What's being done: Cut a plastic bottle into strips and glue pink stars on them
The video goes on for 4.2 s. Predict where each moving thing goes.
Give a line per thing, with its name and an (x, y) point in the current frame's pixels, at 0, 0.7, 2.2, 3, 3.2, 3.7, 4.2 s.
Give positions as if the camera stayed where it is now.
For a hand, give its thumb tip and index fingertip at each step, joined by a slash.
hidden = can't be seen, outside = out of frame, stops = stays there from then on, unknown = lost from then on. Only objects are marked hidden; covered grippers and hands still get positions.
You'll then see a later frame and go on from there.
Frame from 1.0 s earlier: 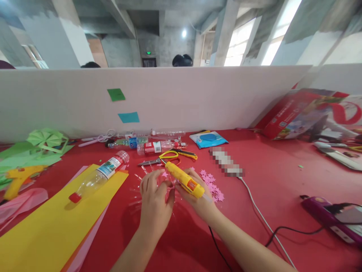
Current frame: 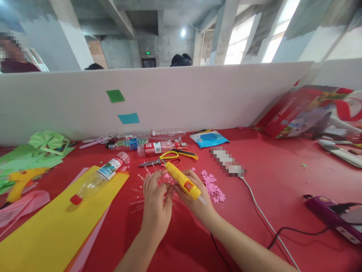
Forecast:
yellow hot glue gun: (182, 181) (189, 179) (192, 177) (188, 176) (187, 177) (189, 175) (188, 174)
small pink star: hidden hidden (167, 180) (167, 185) (169, 184) (167, 187) (167, 188)
left hand: (168, 187)/(173, 190) (166, 187)/(170, 190) (166, 184)/(169, 186) (166, 185)/(167, 185) (165, 185)/(167, 182) (162, 185)/(164, 178) (166, 189)/(168, 185)
right hand: (176, 185)/(179, 190) (182, 182)/(182, 185) (184, 181)/(186, 184) (183, 182)/(182, 181) (184, 184)/(181, 183) (186, 184)/(184, 182) (185, 184)/(184, 182)

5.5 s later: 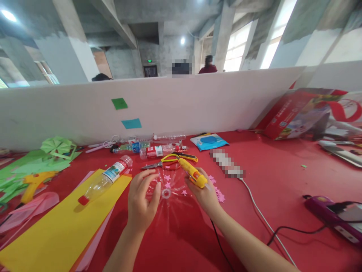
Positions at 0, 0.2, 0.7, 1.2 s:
yellow hot glue gun: (192, 172) (198, 167) (208, 166) (211, 165)
left hand: (157, 184)/(159, 176) (151, 177)/(147, 168) (151, 179)/(151, 176) (158, 175)/(159, 172)
right hand: (187, 179)/(187, 178) (191, 172)/(192, 171) (201, 172)/(203, 172) (204, 170)/(205, 170)

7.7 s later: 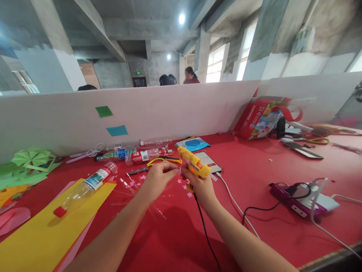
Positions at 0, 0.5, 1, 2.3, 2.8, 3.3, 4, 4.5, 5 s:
yellow hot glue gun: (194, 162) (189, 172) (184, 183) (173, 194) (173, 194) (172, 194) (182, 199) (174, 210) (184, 192)
small pink star: (180, 169) (175, 178) (168, 190) (142, 177) (142, 177) (142, 176) (164, 195) (160, 205) hidden
left hand: (179, 169)/(182, 172) (172, 179)/(172, 183) (166, 193)/(168, 198) (140, 182)/(142, 185) (140, 182)/(142, 184) (140, 182)/(142, 184) (162, 198)/(158, 206) (159, 204)/(154, 213) (118, 182)/(119, 184)
right hand: (183, 169)/(184, 172) (177, 177)/(179, 181) (171, 187)/(174, 193) (163, 201)/(172, 210) (163, 202)/(175, 209) (163, 202)/(176, 210) (170, 195)/(168, 197) (166, 208)/(163, 205) unknown

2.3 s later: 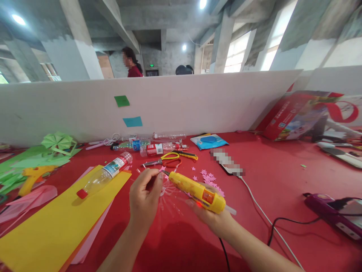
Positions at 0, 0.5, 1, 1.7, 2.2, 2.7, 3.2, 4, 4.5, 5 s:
yellow hot glue gun: (197, 192) (197, 191) (196, 192) (209, 198) (200, 210) (209, 191) (216, 177) (214, 173) (204, 165) (201, 169)
small pink star: (162, 170) (162, 169) (162, 169) (186, 192) (182, 201) hidden hidden hidden hidden hidden
left hand: (160, 175)/(162, 178) (160, 175)/(162, 177) (160, 175)/(162, 178) (184, 195)/(180, 203) (180, 201)/(176, 209) (137, 172)/(138, 174) (147, 183)/(142, 193) (141, 181)/(135, 193) (154, 189)/(157, 179) (155, 187)/(156, 176)
right hand: (186, 198)/(195, 209) (186, 199)/(198, 208) (186, 199)/(200, 209) (193, 192)/(192, 194) (191, 206)/(187, 202) unknown

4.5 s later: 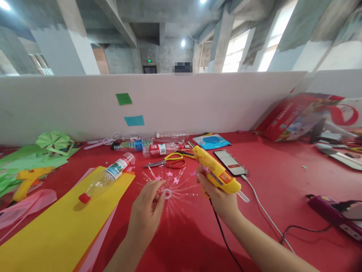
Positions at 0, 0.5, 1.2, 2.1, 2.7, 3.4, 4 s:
yellow hot glue gun: (216, 170) (212, 174) (213, 175) (212, 176) (193, 192) (189, 191) (187, 193)
left hand: (163, 194)/(165, 183) (163, 191)/(164, 180) (164, 192)/(166, 188) (166, 193)/(168, 196) (174, 197)/(171, 193) (176, 200)/(177, 199) (176, 200)/(175, 200)
right hand: (199, 172)/(199, 174) (198, 176)/(199, 179) (199, 177)/(199, 180) (198, 178)/(199, 182) (182, 193)/(185, 201) (180, 193)/(183, 201) (179, 196)/(186, 204)

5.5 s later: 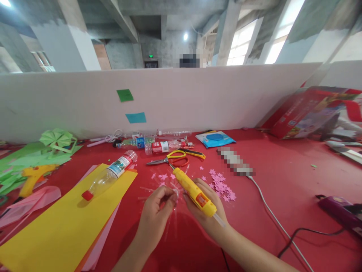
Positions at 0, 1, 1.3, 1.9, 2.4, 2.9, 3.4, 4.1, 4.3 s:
yellow hot glue gun: (194, 192) (197, 193) (197, 192) (202, 189) (219, 171) (226, 171) stops
clear plastic bottle top cut into radiating strips: (174, 195) (177, 201) (178, 201) (178, 197) (179, 198) stops
small pink star: (177, 192) (180, 196) (179, 198) (172, 180) (181, 184) (180, 187) (184, 182) (183, 187) (183, 187)
left hand: (176, 195)/(176, 201) (178, 197)/(177, 200) (175, 196)/(173, 196) (171, 194)/(171, 186) (174, 191)/(179, 178) (178, 191)/(182, 182) (176, 190)/(181, 188) (178, 195)/(182, 185) (177, 196)/(180, 185)
right hand: (187, 194)/(192, 203) (188, 196)/(189, 202) (188, 196)/(190, 200) (191, 191)/(193, 196) (204, 176)/(204, 175) (213, 173)/(213, 174) (213, 175)/(215, 176) stops

